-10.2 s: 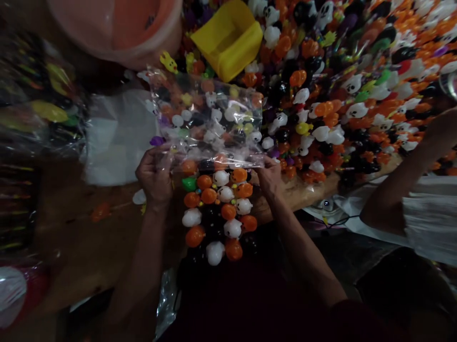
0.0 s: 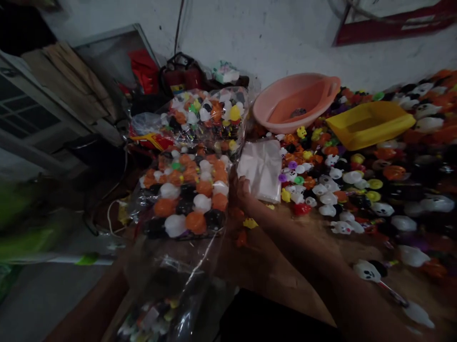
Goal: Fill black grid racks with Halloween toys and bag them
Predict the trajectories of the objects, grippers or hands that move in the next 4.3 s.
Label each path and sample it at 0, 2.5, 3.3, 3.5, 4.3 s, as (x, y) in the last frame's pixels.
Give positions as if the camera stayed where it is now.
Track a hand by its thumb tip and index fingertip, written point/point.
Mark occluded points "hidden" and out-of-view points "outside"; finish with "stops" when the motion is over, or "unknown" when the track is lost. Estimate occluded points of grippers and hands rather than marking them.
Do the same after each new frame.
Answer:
small yellow figure toy: hidden (259, 234) (259, 234) (264, 235) (283, 231)
small white round toy: hidden (255, 214) (255, 214) (259, 213) (267, 213)
small orange pumpkin toy: hidden (252, 257) hidden hidden (278, 240)

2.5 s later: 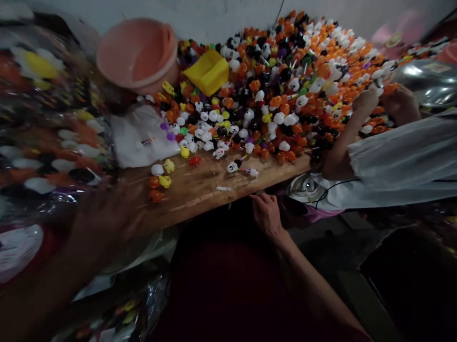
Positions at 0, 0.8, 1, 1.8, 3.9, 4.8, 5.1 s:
small yellow figure toy: (165, 181) (165, 181) (171, 180) (185, 169) hidden hidden hidden
small white round toy: (157, 170) (157, 170) (159, 166) (162, 161) stops
small orange pumpkin toy: (156, 196) hidden hidden (181, 176) hidden hidden hidden
right hand: (252, 200)/(245, 197) (246, 152)/(240, 150) (227, 144)/(224, 146) (220, 134)/(219, 137) (368, 272)/(368, 266) (443, 318)/(442, 314) outside

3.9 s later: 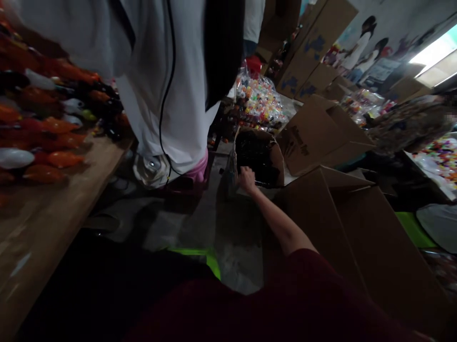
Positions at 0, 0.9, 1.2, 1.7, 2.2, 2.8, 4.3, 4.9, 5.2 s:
black grid rack: hidden hidden (289, 149) outside hidden outside outside outside outside
right hand: (240, 175)/(239, 170) (271, 160)/(271, 157) (289, 143)/(291, 144) unknown

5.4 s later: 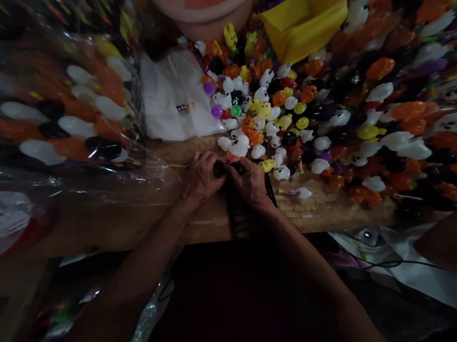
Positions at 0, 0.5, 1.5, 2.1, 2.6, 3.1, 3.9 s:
black grid rack: (248, 201) (249, 199) (247, 195) (245, 202) (239, 208) (244, 205) (251, 205)
white ghost toy with orange collar: (239, 147) (236, 143) (221, 142) (223, 151) (223, 151) (223, 157) (233, 153)
orange pumpkin stick toy: hidden hidden hidden hidden hidden (307, 144) (258, 148)
small white toy on candy tube: (303, 193) (303, 193) hidden (307, 193) (302, 188) (297, 183) (297, 183)
left hand: (224, 169)/(222, 166) (222, 166)/(222, 164) (225, 166)/(222, 159) (227, 167)/(224, 163) (233, 169)/(229, 166) (231, 170)/(229, 168) (233, 169)/(234, 164)
right hand: (223, 164)/(225, 167) (220, 161)/(225, 164) (285, 202)/(281, 197) (321, 186)/(322, 181) (301, 167)/(300, 170) (308, 167)/(309, 167) (242, 164)/(240, 165)

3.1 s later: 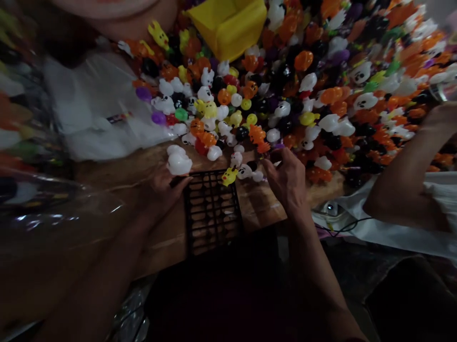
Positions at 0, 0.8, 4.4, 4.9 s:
white ghost toy with orange collar: (180, 164) (191, 158) (187, 169) (183, 168)
orange pumpkin stick toy: (258, 136) (213, 148) (207, 162) (204, 160)
left hand: (190, 177)/(189, 174) (193, 174)/(194, 169) (204, 177)/(191, 164) unknown
right hand: (263, 158)/(265, 158) (197, 168)/(198, 169) (213, 172)/(216, 176) (209, 175)/(212, 176)

